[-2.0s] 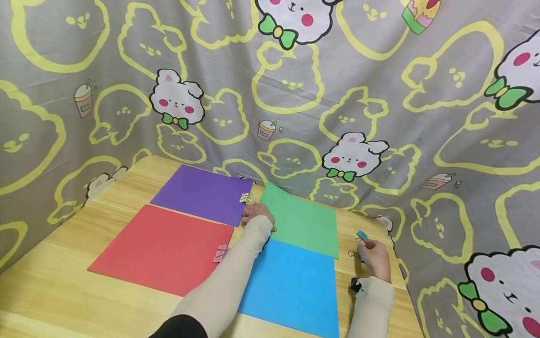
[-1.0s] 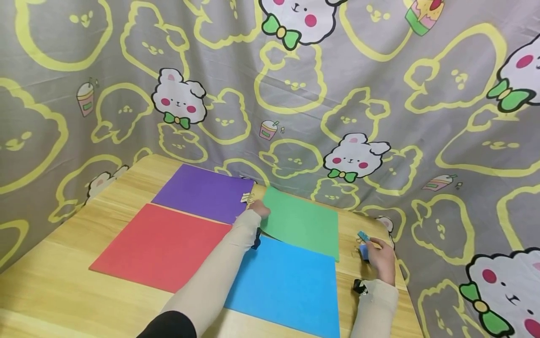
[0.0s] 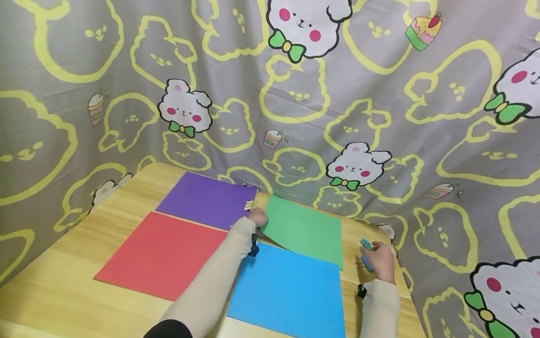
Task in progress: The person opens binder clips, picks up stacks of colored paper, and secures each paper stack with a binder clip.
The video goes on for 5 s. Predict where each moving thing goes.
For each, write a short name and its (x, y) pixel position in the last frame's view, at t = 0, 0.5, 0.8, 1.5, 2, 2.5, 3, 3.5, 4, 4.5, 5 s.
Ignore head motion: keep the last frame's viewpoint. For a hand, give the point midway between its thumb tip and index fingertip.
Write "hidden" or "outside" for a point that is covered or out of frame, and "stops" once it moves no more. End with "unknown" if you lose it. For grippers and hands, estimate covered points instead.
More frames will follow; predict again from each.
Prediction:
green paper stack: (304, 231) (305, 231) (304, 228) (299, 210) (291, 213) (289, 214) (284, 212) (276, 213) stops
teal binder clip: (366, 244) hidden hidden hidden hidden (351, 239) (350, 229) (343, 232) (340, 232) (337, 231) (333, 229)
left hand: (267, 221) (270, 218) (274, 214) (266, 204) (255, 206) (250, 209) (243, 209) (233, 210) stops
right hand: (370, 246) (361, 247) (361, 247) (361, 243) (358, 241) (359, 241) (361, 229) (351, 237) (350, 235) (345, 234) (343, 232)

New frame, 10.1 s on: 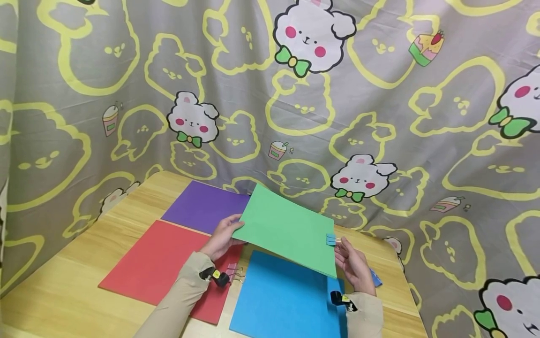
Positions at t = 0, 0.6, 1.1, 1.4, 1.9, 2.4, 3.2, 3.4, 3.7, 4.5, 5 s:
green paper stack: (288, 229) (288, 229) (289, 229) (288, 229) (288, 228) (288, 227) (289, 227) (288, 226) (289, 226) (294, 233) (304, 231)
teal binder clip: (331, 240) (331, 240) (332, 239) (331, 239) (331, 239) (331, 239) (331, 237) (331, 236) (332, 235) (339, 233) (348, 229)
left hand: (245, 220) (245, 220) (245, 220) (245, 220) (245, 220) (245, 220) (244, 219) (245, 219) (245, 218) (248, 221) (260, 218)
right hand: (340, 242) (341, 242) (342, 241) (341, 241) (341, 241) (341, 241) (342, 239) (342, 238) (338, 237) (339, 239) (353, 235)

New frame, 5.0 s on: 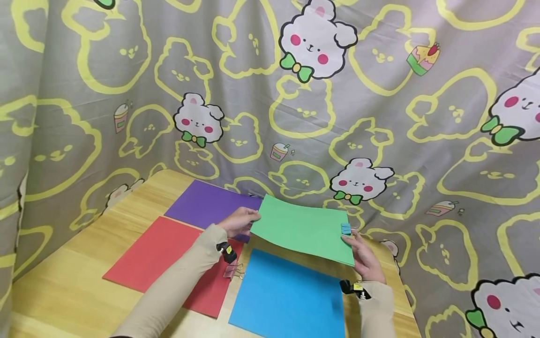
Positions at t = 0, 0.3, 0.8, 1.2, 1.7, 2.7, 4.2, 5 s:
teal binder clip: (346, 229) (347, 231) (339, 232) (333, 237) stops
left hand: (261, 217) (264, 225) (259, 229) (259, 231) (259, 229) (255, 226) (261, 266) (267, 265)
right hand: (351, 236) (351, 236) (343, 237) (340, 241) (340, 244) (350, 242) (366, 273) (376, 269)

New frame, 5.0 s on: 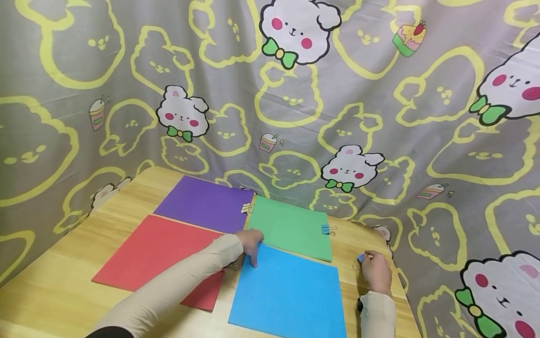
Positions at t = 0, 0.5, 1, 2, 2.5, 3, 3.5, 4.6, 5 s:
blue paper stack: (290, 293) (290, 289) (290, 288) (292, 285) (294, 287) (296, 281) (295, 273) (270, 238) (266, 235)
blue binder clip: (362, 258) (364, 261) (361, 251) (363, 247) (362, 242) (361, 240) (363, 240) (340, 235) (333, 234)
left hand: (259, 258) (260, 253) (262, 248) (264, 249) (261, 249) (261, 250) (255, 238) (227, 213) (222, 211)
right hand: (368, 256) (377, 259) (374, 250) (375, 250) (374, 248) (371, 246) (375, 245) (353, 240) (345, 238)

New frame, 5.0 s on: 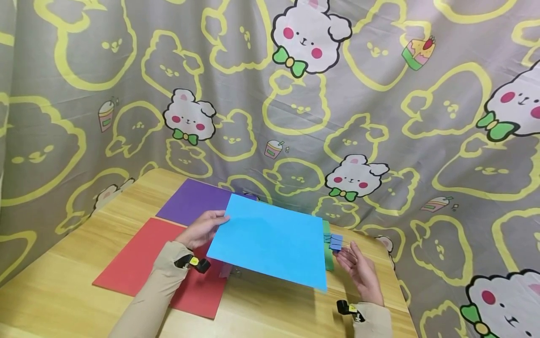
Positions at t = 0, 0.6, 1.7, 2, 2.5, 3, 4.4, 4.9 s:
blue binder clip: (337, 242) (329, 242) (319, 242) stops
right hand: (349, 247) (342, 246) (332, 245) stops

